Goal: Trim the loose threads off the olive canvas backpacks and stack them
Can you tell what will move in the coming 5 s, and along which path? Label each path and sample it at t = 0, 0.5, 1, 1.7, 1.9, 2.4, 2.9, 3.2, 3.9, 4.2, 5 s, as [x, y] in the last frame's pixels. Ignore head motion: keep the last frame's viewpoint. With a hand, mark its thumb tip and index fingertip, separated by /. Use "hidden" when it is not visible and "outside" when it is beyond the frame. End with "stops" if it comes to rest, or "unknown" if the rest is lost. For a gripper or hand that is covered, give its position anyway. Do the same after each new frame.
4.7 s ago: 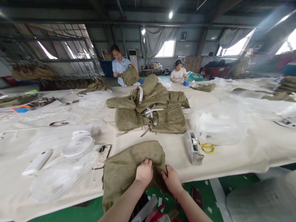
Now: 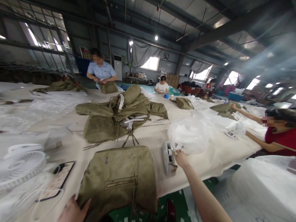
olive canvas backpack: [118, 182] [119, 184] [124, 179] [119, 183] [119, 182] [115, 185] [116, 182] [118, 182] [119, 181] [120, 180] [122, 179]
white wrapping strip: [178, 152] [130, 196] outside outside outside outside outside outside outside outside outside
right hand: [176, 154]/[174, 153] [128, 210]/[119, 209] [126, 221]/outside [125, 204]/[125, 202] [127, 200]/[127, 198] [129, 192]/[128, 195] [130, 191]/[128, 193] [128, 193]/[128, 194] [126, 197]/[125, 199] [123, 200]/[123, 202] [123, 203]/[123, 204]

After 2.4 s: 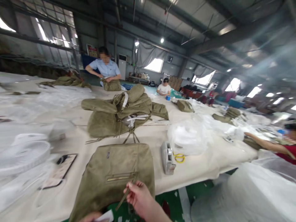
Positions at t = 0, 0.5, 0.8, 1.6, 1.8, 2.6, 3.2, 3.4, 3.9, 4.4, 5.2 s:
olive canvas backpack: [118, 176] [119, 173] [120, 174] [121, 173] [122, 172] [124, 172] [125, 172] [126, 172] [125, 171] [125, 171] [127, 168]
white wrapping strip: [103, 215] [107, 211] outside [102, 221] outside outside outside outside outside [116, 208] [116, 203]
right hand: [131, 183]/[129, 186] [132, 181]/[130, 184] [130, 184]/[129, 185] [128, 187]/[126, 189] [125, 190]/[125, 192] [125, 192]/[124, 194] [129, 189]/[131, 196] [129, 190]/[131, 191] [137, 183]/[137, 178] [135, 182]/[135, 183] [135, 175]/[134, 183]

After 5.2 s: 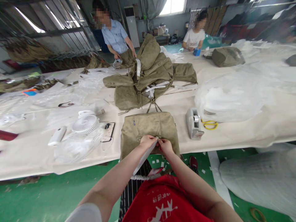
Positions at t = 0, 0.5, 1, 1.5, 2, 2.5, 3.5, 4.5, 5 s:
olive canvas backpack: [149, 133] [149, 132] [148, 132] [149, 131] [148, 133] [145, 137] stops
white wrapping strip: [145, 155] [147, 155] [146, 156] [145, 157] [146, 162] [149, 153] [145, 162] [149, 164] [149, 168]
left hand: [157, 138]/[155, 140] [155, 138]/[155, 140] [156, 142]/[157, 140] [157, 137]/[157, 145] [160, 140]/[158, 146] [156, 141]/[155, 146] [157, 141]/[156, 146] [157, 144]/[156, 148] [155, 143]/[158, 149]
right hand: [158, 139]/[158, 144] [157, 138]/[158, 144] [158, 139]/[160, 144] [159, 139]/[161, 144] [158, 140]/[159, 145] [199, 127]/[198, 130] [184, 143]/[184, 147] [158, 148]/[158, 150] [158, 148]/[159, 151]

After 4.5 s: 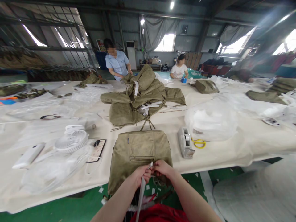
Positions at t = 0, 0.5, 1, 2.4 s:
white wrapping strip: [142, 188] [142, 194] hidden [141, 194]
right hand: [152, 169]/[152, 172] [152, 168]/[153, 172] [149, 162]/[152, 167] [150, 168]/[149, 169]

